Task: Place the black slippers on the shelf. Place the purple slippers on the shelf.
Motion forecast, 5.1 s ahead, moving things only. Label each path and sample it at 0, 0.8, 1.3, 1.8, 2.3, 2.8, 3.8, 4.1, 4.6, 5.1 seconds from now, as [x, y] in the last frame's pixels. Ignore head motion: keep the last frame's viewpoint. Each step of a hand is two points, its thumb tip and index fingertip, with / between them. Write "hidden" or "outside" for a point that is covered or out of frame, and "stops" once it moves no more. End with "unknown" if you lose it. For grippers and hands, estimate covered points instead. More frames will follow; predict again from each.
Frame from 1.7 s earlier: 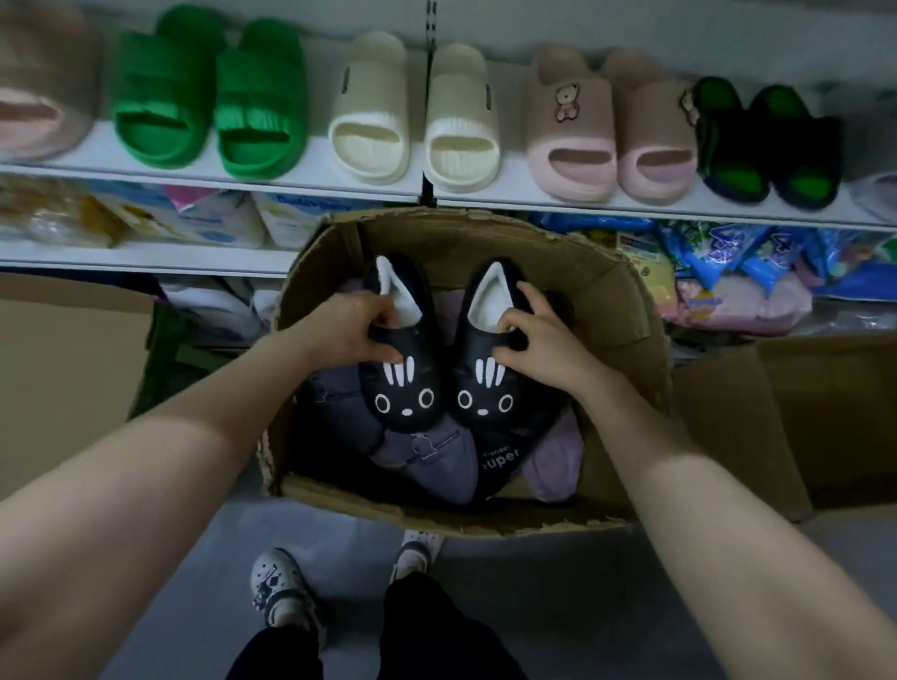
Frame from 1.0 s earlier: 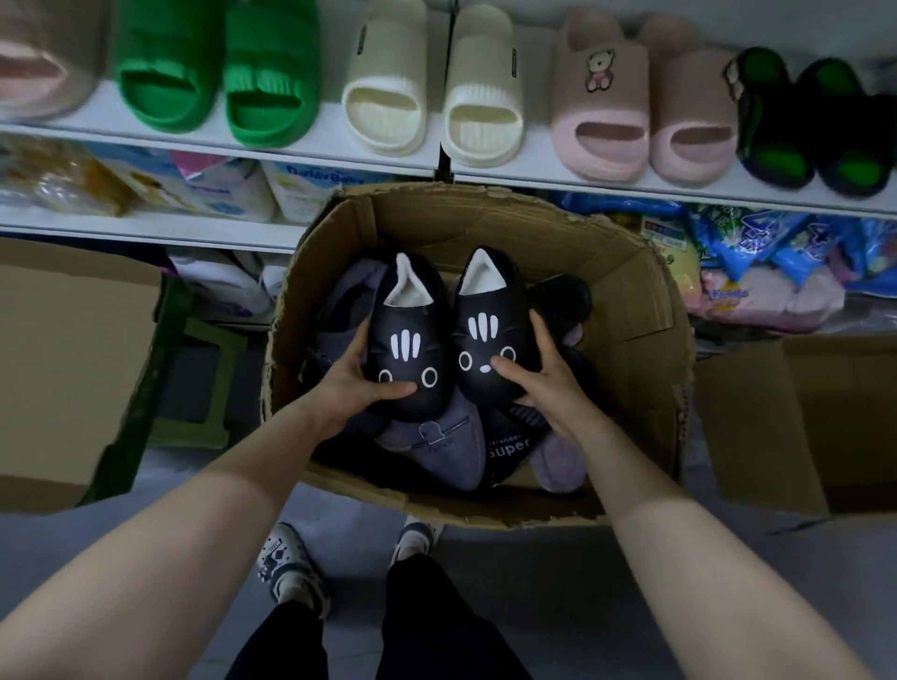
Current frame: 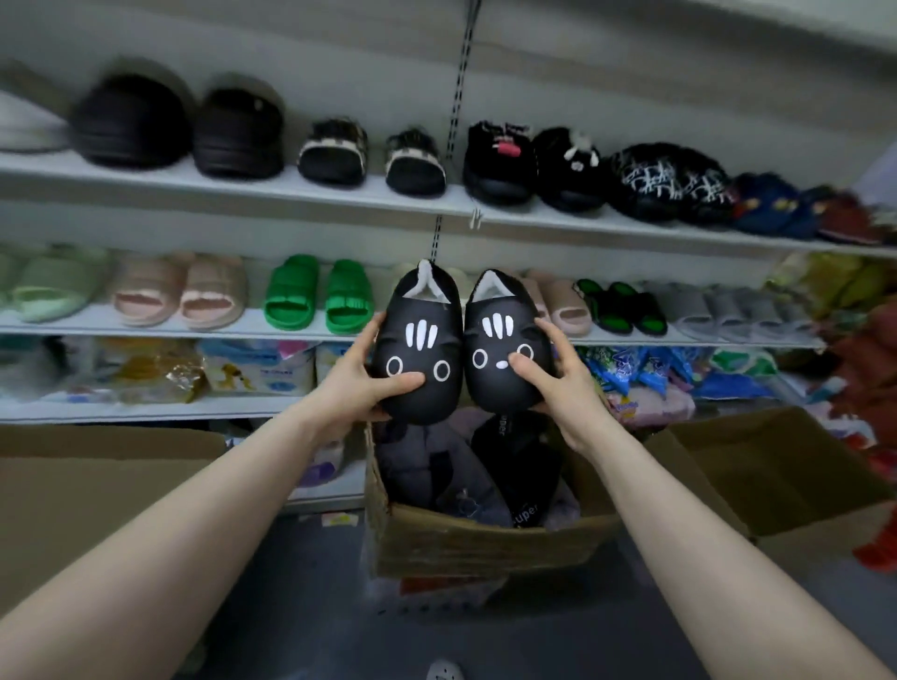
black cat-face slipper: [421, 346] outside outside outside outside outside stops
black cat-face slipper: [502, 344] outside outside outside outside outside stops
gray-purple plush bunny slipper: [404, 463] [404, 463] [404, 463] [404, 463] [404, 463] [404, 463] [404, 463] [437, 403] [487, 387] [498, 396]
gray-purple plush bunny slipper: [460, 477] [460, 477] [460, 477] [460, 477] [460, 477] [460, 477] [460, 477] [467, 469] [526, 410] [527, 416]
left hand: [425, 377]/[391, 312] outside outside outside outside [456, 99]/[462, 51] [425, 447]/[420, 421] [411, 456]/[407, 429] [455, 431]/[456, 421] [479, 452]/[440, 434]
right hand: [509, 357]/[531, 317] outside outside outside outside [533, 100]/[535, 61] [461, 468]/[450, 455] [463, 482]/[454, 474] [528, 425]/[526, 411] [528, 431]/[538, 409]

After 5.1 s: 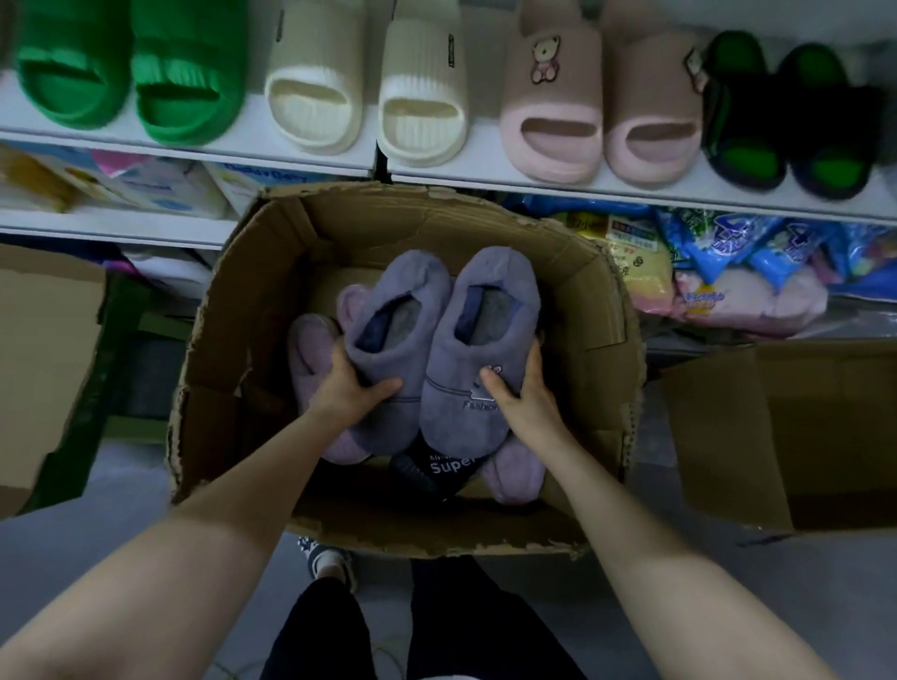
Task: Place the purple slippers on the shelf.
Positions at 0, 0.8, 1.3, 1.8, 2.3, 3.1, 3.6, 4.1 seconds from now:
gray-purple plush bunny slipper: [395, 348] [383, 386] [331, 437] hidden hidden hidden hidden hidden
gray-purple plush bunny slipper: [479, 353] [453, 482] outside hidden hidden hidden hidden hidden
left hand: [400, 383]/[354, 338] [373, 420]/[355, 351] [326, 473]/[292, 349] unknown
right hand: [481, 370]/[521, 324] [497, 388]/[528, 326] [577, 455]/[636, 366] unknown

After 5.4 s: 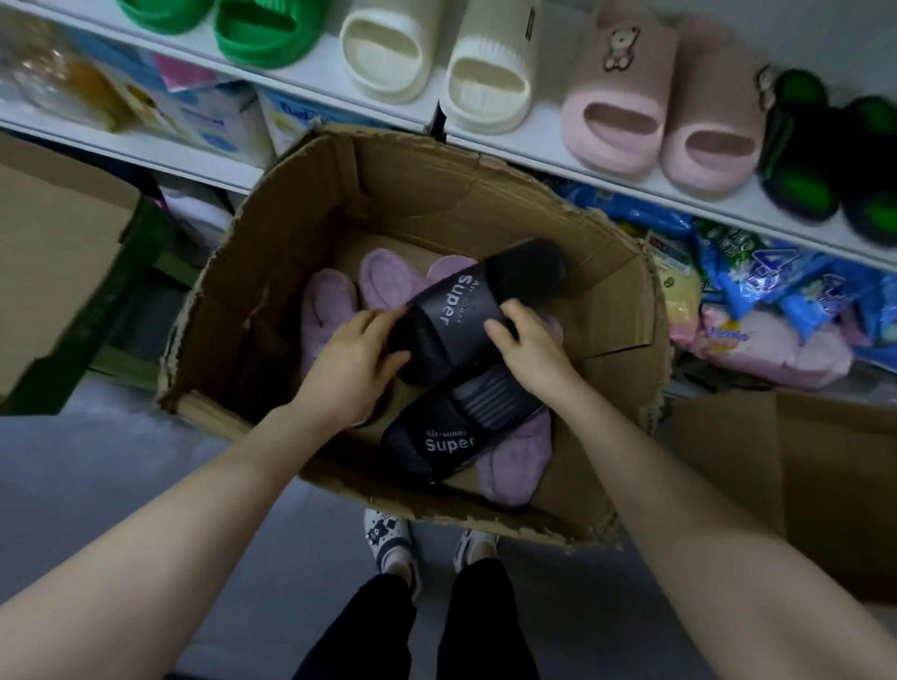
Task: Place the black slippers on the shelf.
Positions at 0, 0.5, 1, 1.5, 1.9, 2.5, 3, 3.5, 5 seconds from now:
black Super slide sandal: [469, 308] [379, 317] [385, 313] [392, 322] [389, 319] [409, 286] [712, 30] hidden hidden
black Super slide sandal: [462, 418] [464, 414] [474, 348] [469, 323] [474, 324] [566, 327] outside hidden hidden
left hand: [404, 355]/[399, 307] [341, 347]/[329, 301] [351, 342]/[339, 299] [381, 358]/[355, 304] [371, 359]/[350, 297] [353, 367]/[354, 242] [469, 250]/outside unknown
right hand: [491, 321]/[495, 326] [450, 425]/[461, 421] [492, 341]/[478, 336] [493, 377]/[511, 348] [495, 358]/[510, 315] [578, 374]/[617, 285] outside unknown

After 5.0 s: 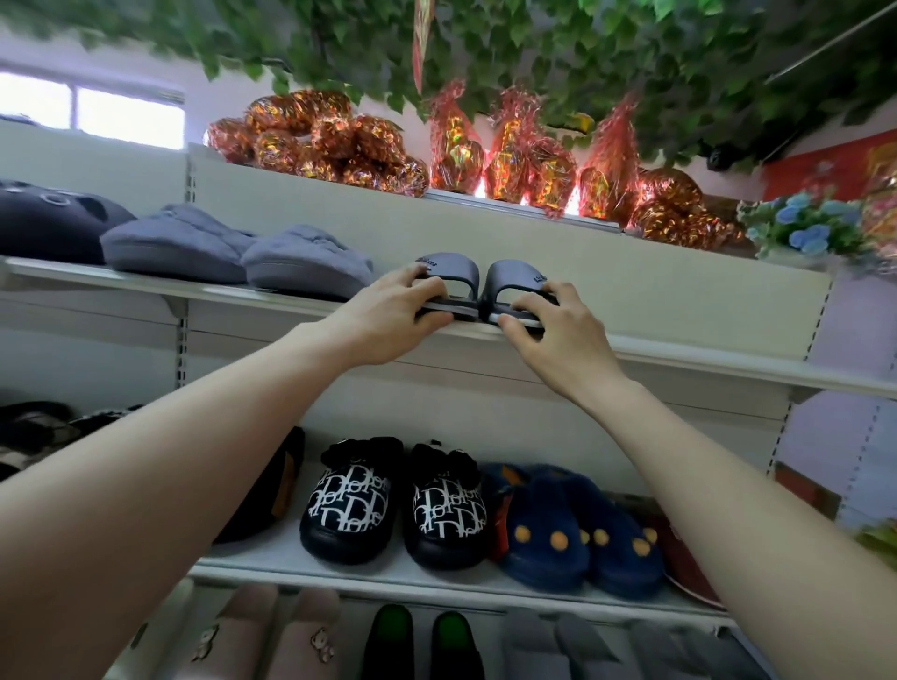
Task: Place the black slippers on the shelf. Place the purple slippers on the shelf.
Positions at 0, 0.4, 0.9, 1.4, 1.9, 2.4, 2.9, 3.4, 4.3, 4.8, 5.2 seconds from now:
left hand: [448, 315]/[441, 301] [438, 328]/[439, 292] [196, 563]/[225, 502] outside outside outside outside outside outside outside outside
right hand: [504, 317]/[510, 307] [504, 333]/[512, 301] [310, 548]/[332, 485] outside outside outside outside outside outside outside outside/[834, 670]

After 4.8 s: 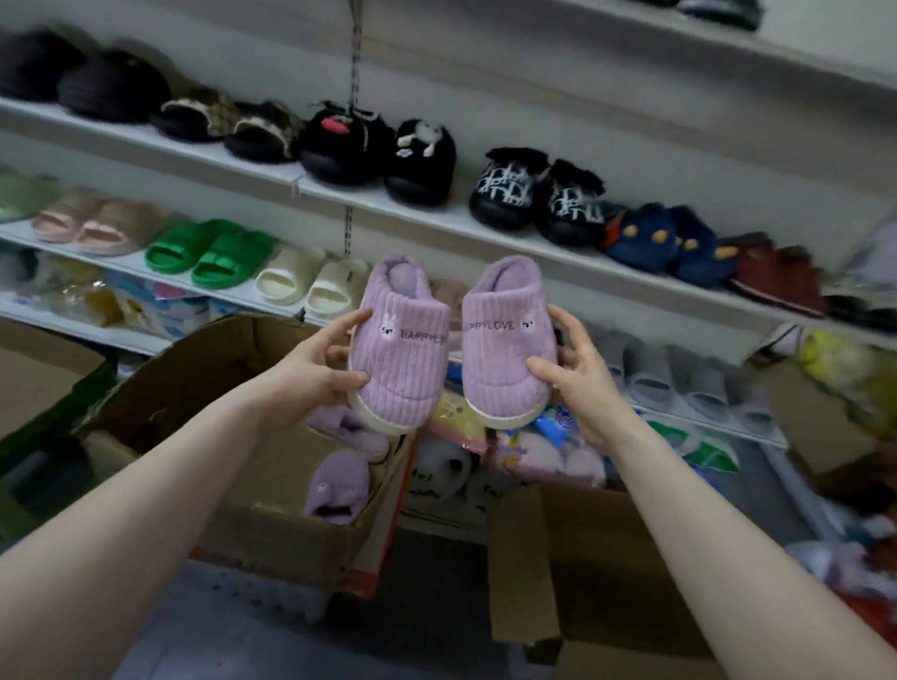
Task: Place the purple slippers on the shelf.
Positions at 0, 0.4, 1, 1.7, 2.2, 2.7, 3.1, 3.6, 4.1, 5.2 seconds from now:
light purple ribbed slipper: [401, 345] [660, 197] [891, 36] outside [885, 18] [891, 13] [856, 25] stops
light purple ribbed slipper: [507, 341] [804, 222] outside outside outside outside outside stops
light purple ribbed slipper: [348, 428] [348, 428] [348, 428] [348, 428] [348, 428] [348, 428] [348, 428] [348, 428] [348, 428] [352, 445]
left hand: [366, 383]/[375, 315] [596, 237]/[624, 153] [847, 45]/[843, 11] outside [883, 37]/outside [881, 43]/[876, 18] [779, 116]/[790, 77] [406, 313]/[409, 285] [289, 442]/[290, 417] [352, 462]/[342, 453]
right hand: [526, 363]/[541, 307] [815, 260]/[868, 180] outside outside outside outside [854, 126]/[852, 93] [489, 331]/[489, 299] [366, 410]/[364, 389] [343, 410]/[342, 404]

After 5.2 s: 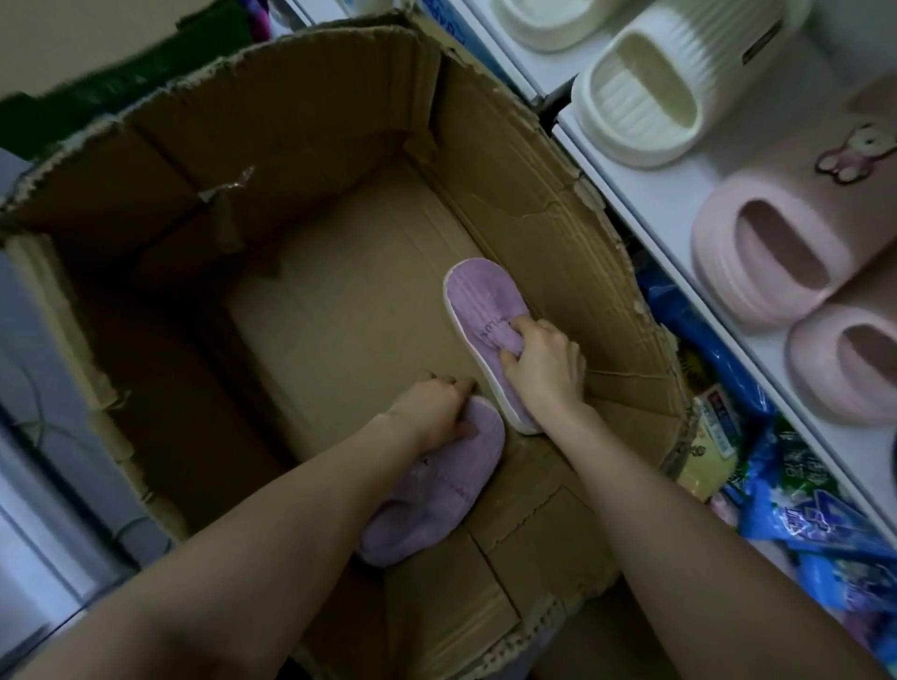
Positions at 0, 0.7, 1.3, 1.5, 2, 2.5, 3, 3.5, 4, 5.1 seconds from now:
light purple ribbed slipper: [496, 336] [415, 287] [407, 306] [388, 316] [390, 317] [399, 380] hidden hidden hidden hidden
light purple ribbed slipper: [435, 484] [395, 382] [399, 389] [439, 375] [448, 382] [527, 457] outside hidden hidden hidden
left hand: [472, 427]/[469, 390] [310, 355]/[293, 286] [358, 322]/[368, 297] [340, 342]/[347, 295] [329, 338]/[369, 285] [290, 397]/[386, 342] unknown
right hand: [506, 344]/[511, 325] [438, 315]/[429, 291] [413, 381]/[410, 364] [441, 391]/[477, 361] [420, 413]/[491, 385] [507, 581]/[599, 519] unknown

